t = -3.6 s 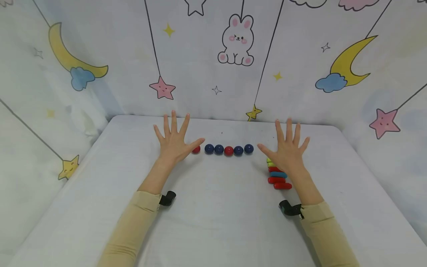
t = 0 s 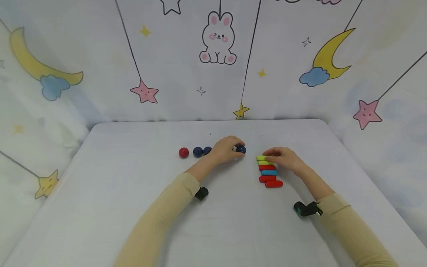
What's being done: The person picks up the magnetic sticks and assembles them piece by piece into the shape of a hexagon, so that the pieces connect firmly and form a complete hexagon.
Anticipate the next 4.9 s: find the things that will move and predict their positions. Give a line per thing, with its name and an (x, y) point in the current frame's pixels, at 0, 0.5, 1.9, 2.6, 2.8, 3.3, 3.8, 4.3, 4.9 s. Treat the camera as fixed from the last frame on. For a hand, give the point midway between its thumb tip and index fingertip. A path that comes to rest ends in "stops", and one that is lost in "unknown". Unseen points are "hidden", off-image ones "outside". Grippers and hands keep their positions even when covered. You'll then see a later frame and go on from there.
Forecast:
dark blue magnetic ball: (241, 150) (237, 158) (193, 188) (187, 196) (187, 197) stops
yellow-green magnetic stick: (263, 158) (263, 158) (261, 157) (255, 154) (241, 159) (212, 184) (203, 193) stops
left hand: (246, 150) (241, 159) (197, 189) (191, 197) (191, 198) (191, 199) stops
right hand: (266, 157) (265, 157) (264, 157) (255, 155) (241, 160) (211, 185) (201, 196) (200, 197) (216, 165)

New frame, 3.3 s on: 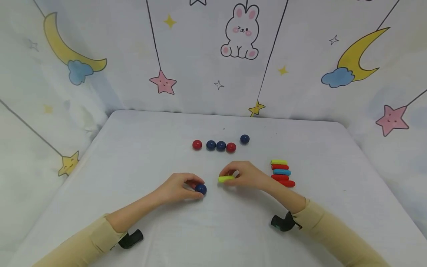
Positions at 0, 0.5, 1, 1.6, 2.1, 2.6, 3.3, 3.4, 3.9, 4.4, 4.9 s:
dark blue magnetic ball: (245, 139) (245, 139) (245, 139) (245, 139) (245, 139) (245, 139) (239, 162) (236, 165) (228, 178) stops
yellow-green magnetic stick: (226, 179) (217, 187) (215, 188) (215, 188) (215, 188) (214, 189) (214, 188) (214, 188) (214, 187) stops
left hand: (204, 191) (204, 193) (204, 194) (204, 194) (204, 195) (203, 195) (203, 194) (203, 194) (204, 194) (205, 193) (221, 184)
right hand: (224, 180) (214, 190) (213, 190) (230, 161) (248, 138) (245, 139) (239, 162) (236, 166) (227, 180) stops

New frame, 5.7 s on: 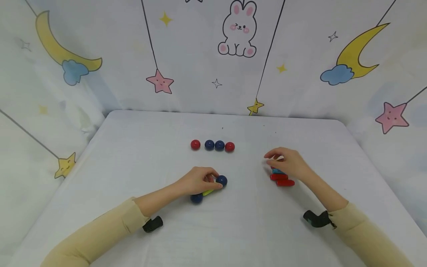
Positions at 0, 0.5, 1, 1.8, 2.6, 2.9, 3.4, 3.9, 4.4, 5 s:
dark blue magnetic ball: (197, 198) (195, 197) (193, 197) (192, 197) (186, 197) (184, 197) (183, 198) (180, 198) (176, 197) (172, 197)
dark blue magnetic ball: (222, 181) (219, 180) (218, 181) (218, 181) (211, 177) (211, 177) (209, 177) (207, 177) (202, 175) hidden
red magnetic ball: (230, 147) (230, 147) (230, 147) (230, 147) (230, 147) (230, 147) (230, 147) (232, 154) (230, 169) (225, 174)
yellow-green magnetic stick: (208, 192) (206, 192) (205, 192) (204, 191) (197, 192) (195, 193) (192, 194) (190, 194) (186, 192) hidden
yellow-green magnetic stick: (276, 160) (275, 159) (251, 164) (231, 177) (225, 178) (223, 179) (222, 178) (220, 179) (215, 176) (212, 177)
left hand: (221, 183) (219, 183) (218, 183) (217, 183) (222, 180) (222, 182) (220, 182) (218, 182) (214, 180) (215, 177)
right hand: (268, 161) (275, 159) (250, 165) (228, 178) (226, 179) (226, 172) (230, 147) (232, 154) (230, 170) (226, 175)

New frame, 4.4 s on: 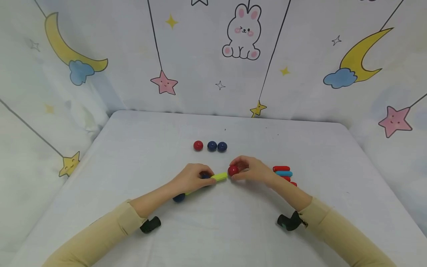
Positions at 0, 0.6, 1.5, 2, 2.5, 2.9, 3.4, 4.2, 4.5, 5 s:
dark blue magnetic ball: (179, 197) (175, 197) hidden hidden hidden hidden hidden (156, 191) stops
red magnetic ball: (233, 171) (228, 175) (227, 178) (227, 177) (227, 177) (226, 177) (225, 178) (217, 176) stops
red magnetic stick: (282, 168) (282, 168) (282, 168) (280, 165) (258, 169) (247, 174) (239, 177) (230, 178) stops
left hand: (217, 180) (217, 178) (227, 180) (226, 180) stops
right hand: (233, 172) (229, 176) (273, 164) (280, 166) (257, 170) (245, 176) (238, 179) (231, 166) (225, 148) (222, 148)

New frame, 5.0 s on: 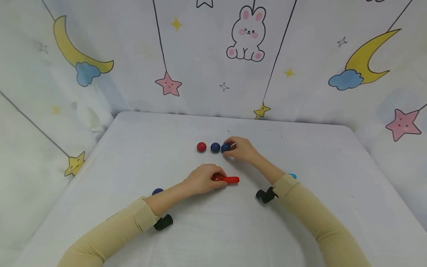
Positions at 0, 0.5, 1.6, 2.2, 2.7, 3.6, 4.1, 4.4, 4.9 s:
dark blue magnetic ball: (157, 192) (156, 192) (153, 193) (151, 193) (149, 193) (147, 193) (145, 193) (143, 194) (137, 195)
dark blue magnetic ball: hidden hidden (181, 180) (180, 182) (178, 181) (177, 181) (175, 181) (173, 182) (167, 183)
red magnetic ball: (218, 177) (215, 177) hidden hidden hidden hidden hidden hidden (193, 175)
dark blue magnetic ball: (225, 148) (238, 161) (239, 176) (238, 177) (235, 176) (234, 175) (232, 175) (231, 175) (225, 173)
yellow-green magnetic stick: hidden hidden (164, 188) (165, 188) (163, 188) (162, 188) (160, 187) (159, 188) (152, 189)
red magnetic stick: (231, 179) (230, 178) (226, 177) (226, 177) (224, 176) (222, 176) (221, 175) (219, 176) hidden
light blue magnetic stick: (292, 176) (292, 176) (292, 176) (289, 175) (287, 175) (255, 174) (246, 173) (245, 174) (238, 175)
left hand: (227, 182) (226, 181) (227, 178) (234, 179) (232, 178) (231, 177) (229, 177) (231, 176) (235, 178)
right hand: (226, 149) (238, 163) (238, 177) (255, 173) (288, 174) (250, 176) (243, 176) (242, 176) (238, 169)

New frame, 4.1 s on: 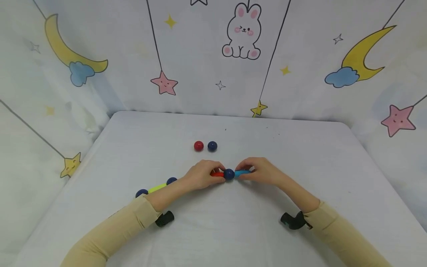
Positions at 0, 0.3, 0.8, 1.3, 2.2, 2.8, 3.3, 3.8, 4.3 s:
dark blue magnetic ball: (141, 194) (140, 194) (133, 196) (132, 196) (132, 197) (132, 197) (139, 196) (147, 194) (177, 213)
dark blue magnetic ball: (171, 181) (170, 182) (164, 183) (163, 184) (162, 183) (163, 182) (167, 185) (175, 176) (180, 182)
red magnetic ball: hidden hidden (190, 174) (190, 174) (189, 174) (189, 172) (195, 169) (201, 166) (200, 163)
dark blue magnetic ball: (229, 174) (227, 174) (222, 173) (221, 173) (220, 171) (219, 167) (219, 168) (226, 160) (223, 155)
dark blue magnetic ball: (212, 146) (212, 146) (212, 146) (212, 147) (246, 166) (245, 168) (245, 163) (250, 157) (248, 155)
yellow-green magnetic stick: (157, 188) (155, 188) (149, 190) (148, 190) (147, 189) (148, 190) (155, 186) (163, 183) (179, 197)
yellow-green magnetic stick: hidden hidden (178, 180) (177, 181) (176, 180) (175, 178) (181, 175) (188, 171) (191, 172)
red magnetic stick: (218, 174) (216, 176) hidden hidden hidden hidden (208, 169) (213, 163) (211, 159)
light blue magnetic stick: (242, 173) (241, 173) (234, 174) (234, 175) (233, 173) (233, 170) (232, 166) (238, 160) (236, 156)
left hand: (226, 176) (228, 175) (232, 177) (230, 177) (230, 176) (229, 172) (204, 168) (161, 190) (179, 203)
right hand: (240, 174) (239, 174) (235, 167) (214, 146) (246, 167) (241, 169) (237, 167) (242, 161) (241, 158)

